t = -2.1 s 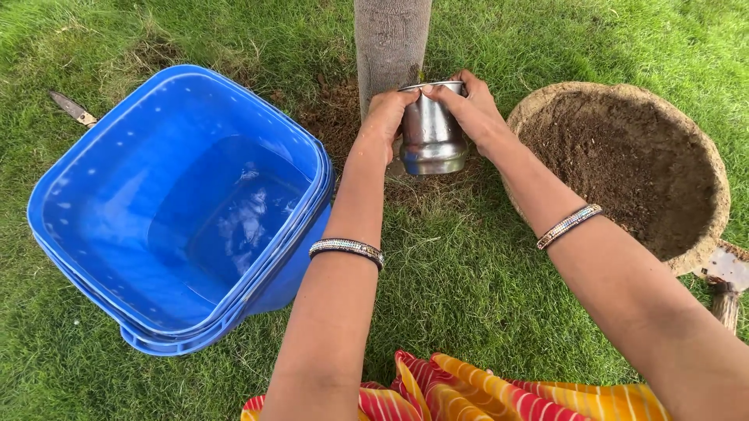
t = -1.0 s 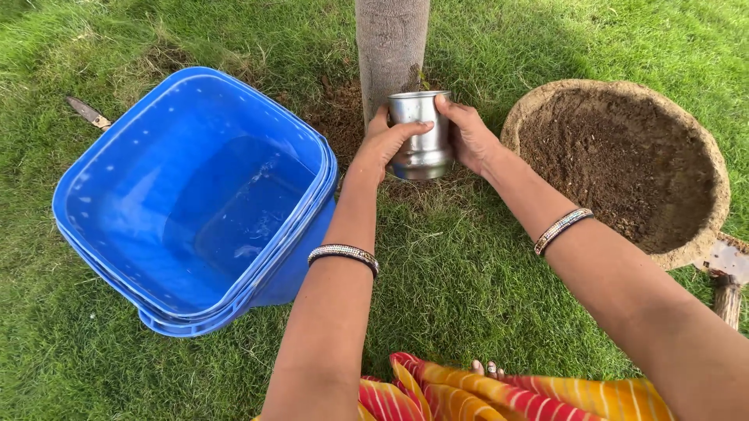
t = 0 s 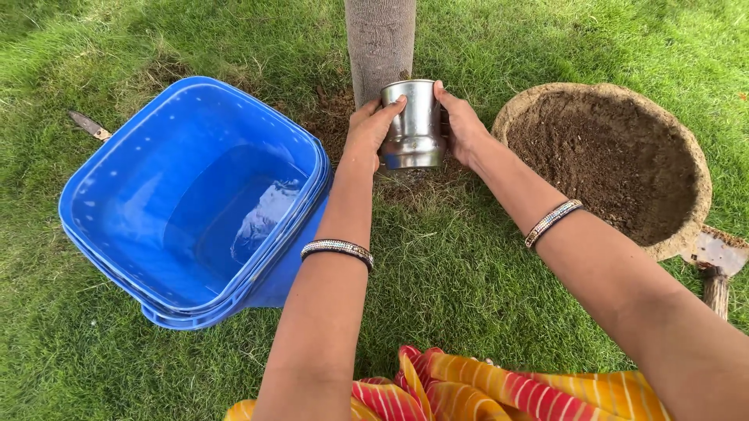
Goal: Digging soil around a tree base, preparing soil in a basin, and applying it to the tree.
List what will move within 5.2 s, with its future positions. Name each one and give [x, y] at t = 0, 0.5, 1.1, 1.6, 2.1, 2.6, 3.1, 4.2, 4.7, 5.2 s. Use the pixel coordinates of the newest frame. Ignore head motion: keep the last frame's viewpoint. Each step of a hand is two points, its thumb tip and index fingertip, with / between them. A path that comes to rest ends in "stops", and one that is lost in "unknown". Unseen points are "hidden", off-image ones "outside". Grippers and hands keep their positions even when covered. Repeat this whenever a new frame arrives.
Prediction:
stainless steel pot: [411, 124] [412, 124] [413, 126] [414, 125] [413, 124] [415, 123] [414, 122] [407, 96] [287, 86] [218, 162]
left hand: [405, 100]/[389, 101] [406, 99]/[388, 101] [406, 99]/[390, 102] [407, 98]/[389, 104] [405, 94]/[383, 104] [405, 91]/[389, 103] [413, 91]/[396, 101] [405, 65]/[387, 64] [263, 36]/[246, 16] [183, 124]/[186, 127]
right hand: [439, 82]/[422, 101] [440, 83]/[426, 102] [442, 85]/[428, 104] [441, 86]/[432, 101] [439, 82]/[430, 98] [442, 79]/[430, 98] [442, 77]/[434, 98] [435, 61]/[425, 77] [315, 45]/[332, 38] [208, 128]/[238, 123]

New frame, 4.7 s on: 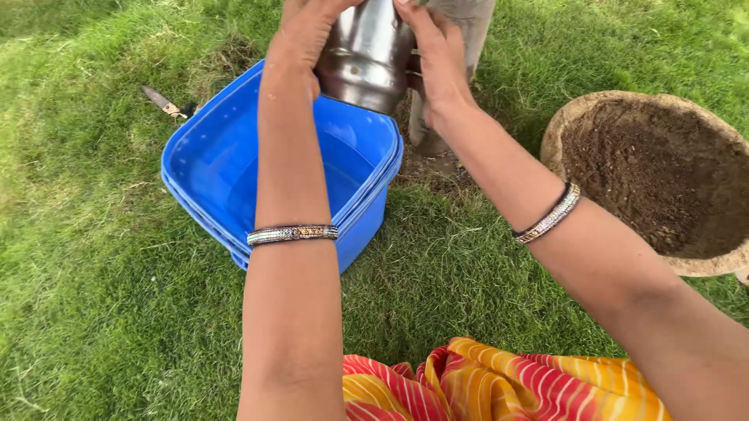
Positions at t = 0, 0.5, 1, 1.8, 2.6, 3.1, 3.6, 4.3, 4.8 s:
stainless steel pot: [366, 53] [285, 124] [320, 164] [326, 172] [304, 81] [435, 49] [465, 96] [461, 109] [457, 109]
left hand: [359, 1]/outside [262, 84]/[258, 90] [293, 127]/[300, 138] [310, 144]/[310, 144] [304, 53]/[278, 27] [440, 8]/outside [464, 66]/[443, 60] [459, 76]/[434, 79] [454, 76]/[428, 80]
right hand: [406, 11]/[410, 11] [286, 88]/[305, 90] [292, 140]/[312, 135] [310, 164]/[324, 145] [302, 73]/[319, 35] [451, 10]/[454, 8] [474, 63]/[485, 51] [468, 74]/[477, 71] [464, 72]/[468, 75]

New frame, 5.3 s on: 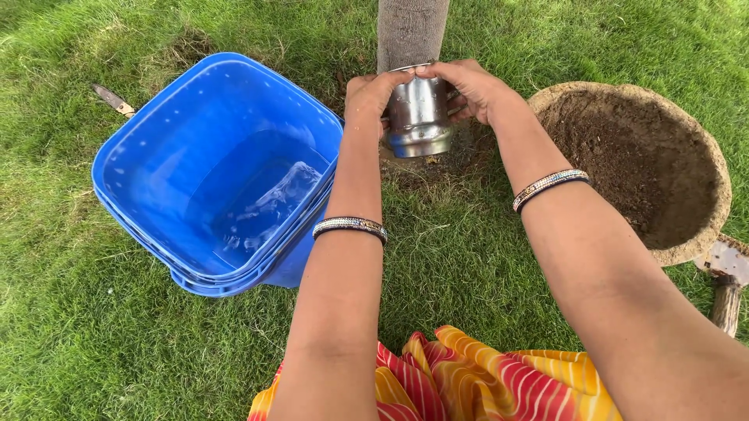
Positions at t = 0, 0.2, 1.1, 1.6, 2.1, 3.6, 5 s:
stainless steel pot: [417, 111] [417, 111] [416, 111] [415, 109] [415, 109] [421, 105] [422, 95]
left hand: [409, 76]/[389, 82] [408, 76]/[388, 83] [406, 75]/[387, 86] [406, 72]/[387, 83] [403, 70]/[385, 84] [400, 71]/[384, 87] [400, 62]/[384, 75]
right hand: [418, 71]/[428, 76] [417, 71]/[429, 76] [415, 71]/[426, 78] [414, 68]/[426, 76] [415, 67]/[428, 77] [420, 60]/[439, 72] [422, 47]/[447, 58]

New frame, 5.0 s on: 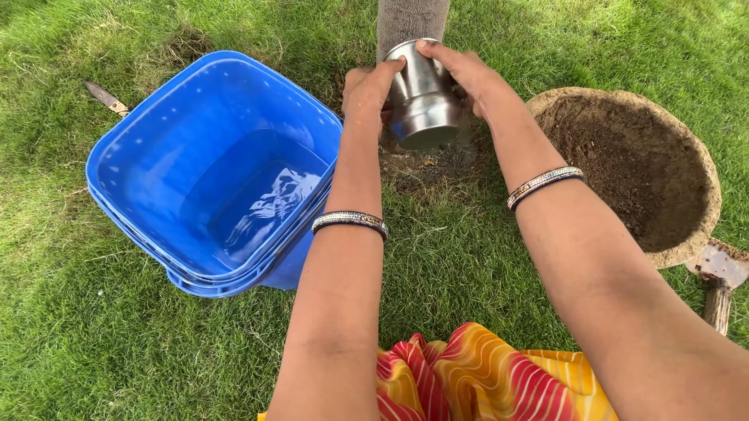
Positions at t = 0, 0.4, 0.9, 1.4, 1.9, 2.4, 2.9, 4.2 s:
stainless steel pot: [421, 95] [393, 46] [266, 76] [258, 137] [292, 192] [301, 203] [306, 186] [369, 35]
left hand: [401, 61]/[384, 75] [363, 1]/outside [217, 30]/[210, 39] [218, 101]/[223, 106] [275, 157]/[269, 172] [294, 178]/[295, 191] [287, 171]/[283, 173] [345, 1]/outside
right hand: [422, 47]/[446, 59] outside [246, 31]/[267, 23] [238, 121]/[263, 63] [284, 165]/[306, 166] [305, 181]/[317, 175] [295, 178]/[303, 158] unknown

